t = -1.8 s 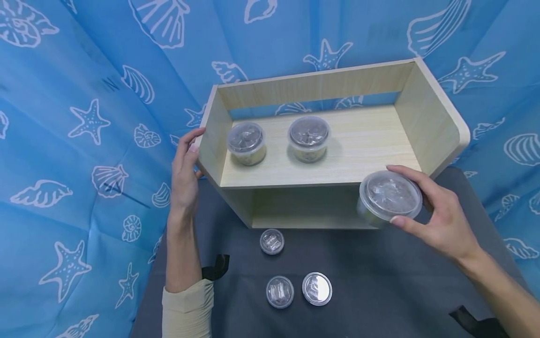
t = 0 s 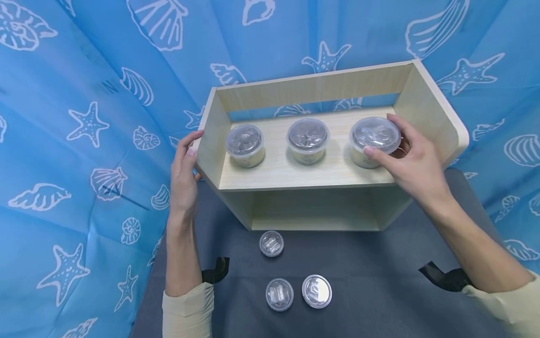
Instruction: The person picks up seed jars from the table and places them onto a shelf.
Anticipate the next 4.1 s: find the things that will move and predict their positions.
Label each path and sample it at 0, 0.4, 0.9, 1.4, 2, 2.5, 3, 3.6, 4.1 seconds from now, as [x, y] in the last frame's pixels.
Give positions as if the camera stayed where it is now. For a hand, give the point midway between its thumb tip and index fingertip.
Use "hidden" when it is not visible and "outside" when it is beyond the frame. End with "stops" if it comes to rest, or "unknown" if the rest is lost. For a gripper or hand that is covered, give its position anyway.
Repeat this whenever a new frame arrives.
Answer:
left hand: [204, 139] [205, 139] [203, 139] [204, 137] [200, 147] [191, 166] [222, 200] [245, 229] [258, 248]
right hand: [383, 133] [384, 131] [385, 125] [387, 120] [401, 114] [438, 106] [454, 112] [456, 116] [454, 117]

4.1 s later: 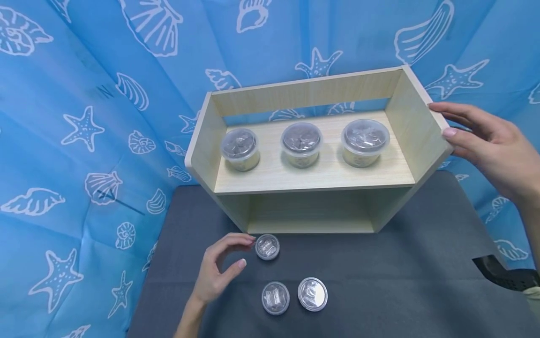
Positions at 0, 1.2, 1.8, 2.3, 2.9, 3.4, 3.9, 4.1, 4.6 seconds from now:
small clear lidded jar of dark seeds: [275, 298] [275, 298] [275, 298] [277, 296] [278, 292] [281, 289] [278, 274] [279, 268] [278, 252]
left hand: [253, 250] [278, 279] [287, 294] [290, 300] [289, 295] [290, 291] [285, 274] [284, 269] [283, 252]

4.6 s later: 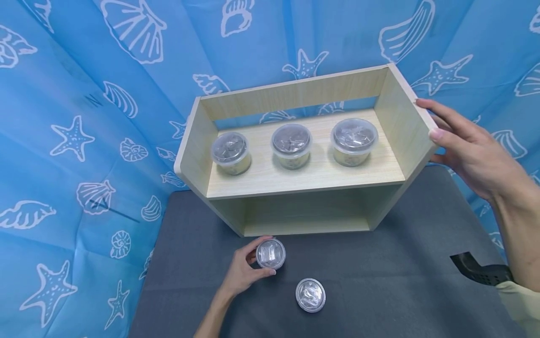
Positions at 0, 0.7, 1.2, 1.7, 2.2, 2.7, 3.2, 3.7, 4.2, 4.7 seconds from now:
small clear lidded jar of dark seeds: [271, 254] [265, 230] [264, 218] [264, 215] [263, 216] [262, 220] stops
left hand: [278, 254] [272, 228] [270, 216] [269, 213] [269, 214] [268, 217] [267, 219] [266, 220] [262, 228] [261, 237]

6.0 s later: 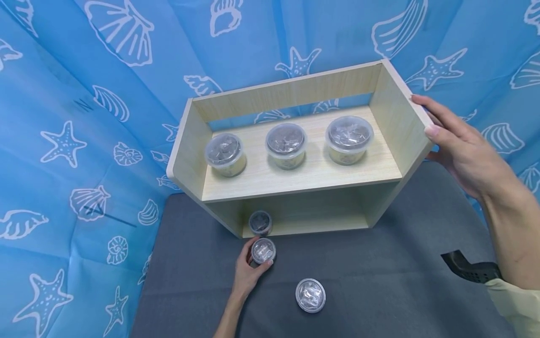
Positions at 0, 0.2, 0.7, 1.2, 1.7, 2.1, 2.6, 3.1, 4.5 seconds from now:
small clear lidded jar of dark seeds: [263, 251] [266, 252] [276, 252] [288, 246] [295, 232] [298, 223] [299, 217] [302, 216] [305, 218]
left hand: [270, 249] [273, 250] [283, 251] [295, 245] [302, 230] [303, 220] [304, 215] stops

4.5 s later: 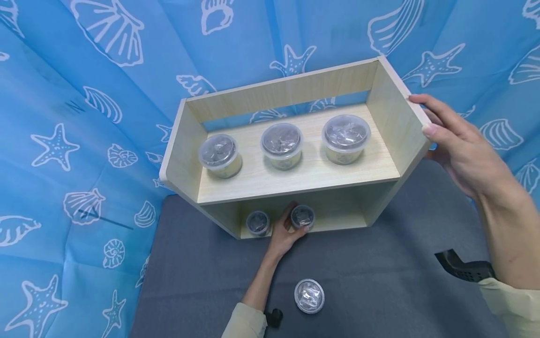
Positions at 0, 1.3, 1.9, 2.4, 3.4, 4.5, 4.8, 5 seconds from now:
small clear jar with shiny foil lid: [309, 296] [309, 296] [309, 296] [309, 296] [309, 294] [320, 271] [327, 264] [331, 256]
left hand: [305, 215] [295, 241] [300, 260] [309, 282] [317, 294] [325, 269] [333, 262] [337, 255]

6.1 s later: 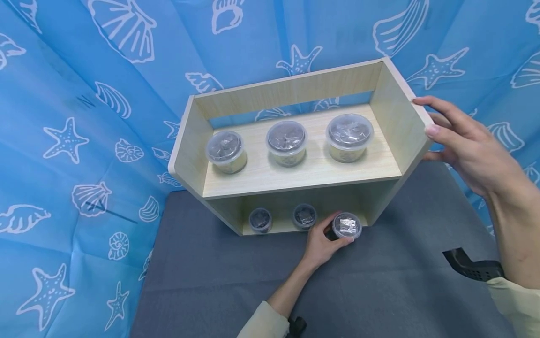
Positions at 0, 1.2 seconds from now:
small clear jar with shiny foil lid: [346, 226] [351, 213]
left hand: [352, 225] [357, 211]

